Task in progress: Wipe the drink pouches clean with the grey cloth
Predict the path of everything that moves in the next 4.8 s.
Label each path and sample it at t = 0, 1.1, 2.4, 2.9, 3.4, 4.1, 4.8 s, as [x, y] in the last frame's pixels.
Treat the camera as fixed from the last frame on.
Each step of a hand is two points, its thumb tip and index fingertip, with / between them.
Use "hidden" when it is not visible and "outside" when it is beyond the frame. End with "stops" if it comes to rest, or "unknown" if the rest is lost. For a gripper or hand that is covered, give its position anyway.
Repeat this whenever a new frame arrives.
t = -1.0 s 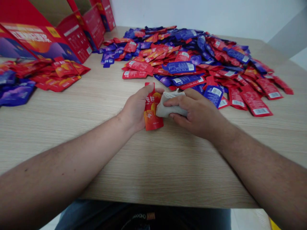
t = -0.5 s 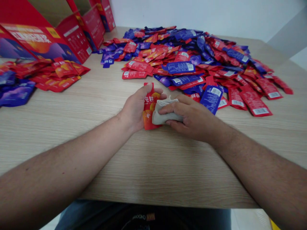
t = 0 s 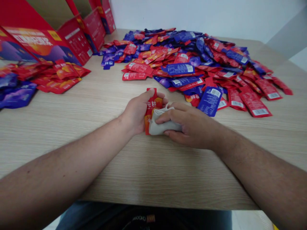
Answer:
folded grey cloth: [163, 122] [162, 125] [177, 109] hidden hidden [174, 107] [169, 101]
red drink pouch: [153, 111] [153, 113] [121, 118] [43, 80] hidden hidden hidden
left hand: [154, 89]/[162, 96] [157, 94]/[165, 96] [130, 105]/[129, 98] [46, 79]/[42, 78] outside [130, 102]/[136, 96] [142, 82]/[139, 75]
right hand: [167, 131]/[157, 124] [167, 133]/[155, 125] [173, 108]/[172, 101] unknown

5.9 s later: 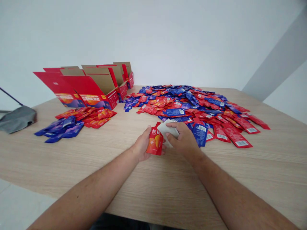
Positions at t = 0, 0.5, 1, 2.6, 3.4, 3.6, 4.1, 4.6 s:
folded grey cloth: [168, 130] [164, 135] [158, 146] [158, 146] [161, 137] [160, 143] [163, 136] [161, 141]
right hand: [167, 134]/[165, 126] [164, 144]/[158, 136] [162, 151]/[154, 144] [161, 151]/[154, 145] [162, 146]/[157, 138] [162, 148]/[155, 141] [164, 144]/[158, 136] [164, 144]/[158, 137]

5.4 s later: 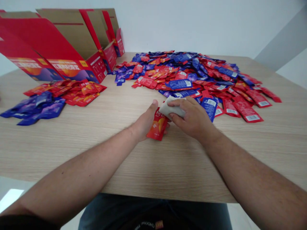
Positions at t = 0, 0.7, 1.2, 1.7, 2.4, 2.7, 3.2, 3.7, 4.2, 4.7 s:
folded grey cloth: [171, 107] [167, 114] [168, 112] [160, 127] [158, 129] [159, 130] [164, 117] [158, 127] [165, 120] [162, 132]
red drink pouch: [159, 123] [158, 126] [157, 123] [157, 119] stops
left hand: [155, 101]/[170, 115] [156, 101]/[171, 113] [155, 99]/[169, 109] [153, 102]/[168, 108] [153, 100]/[167, 107] [153, 100]/[166, 108] [153, 100]/[169, 107] [152, 100]/[169, 107] [152, 100]/[166, 107] [151, 99]/[166, 107]
right hand: [170, 118]/[164, 108] [168, 120]/[162, 110] [168, 121]/[162, 112] [164, 133]/[155, 127] [162, 135]/[152, 130] [163, 135]/[153, 129] [165, 127]/[156, 118] [162, 133]/[152, 128] [166, 129]/[157, 122] [167, 138]/[157, 134]

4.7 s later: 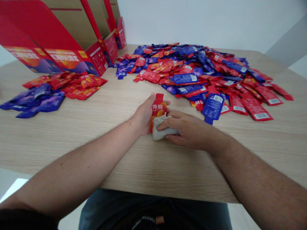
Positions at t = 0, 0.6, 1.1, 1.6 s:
folded grey cloth: [163, 128] [159, 125] [165, 114] [167, 110]
left hand: [153, 93]/[169, 102] [153, 93]/[171, 102] [154, 93]/[175, 102] [158, 95]/[178, 101]
right hand: [169, 134]/[158, 130] [164, 130]/[154, 124] [166, 124]/[158, 116] [169, 118]/[161, 109]

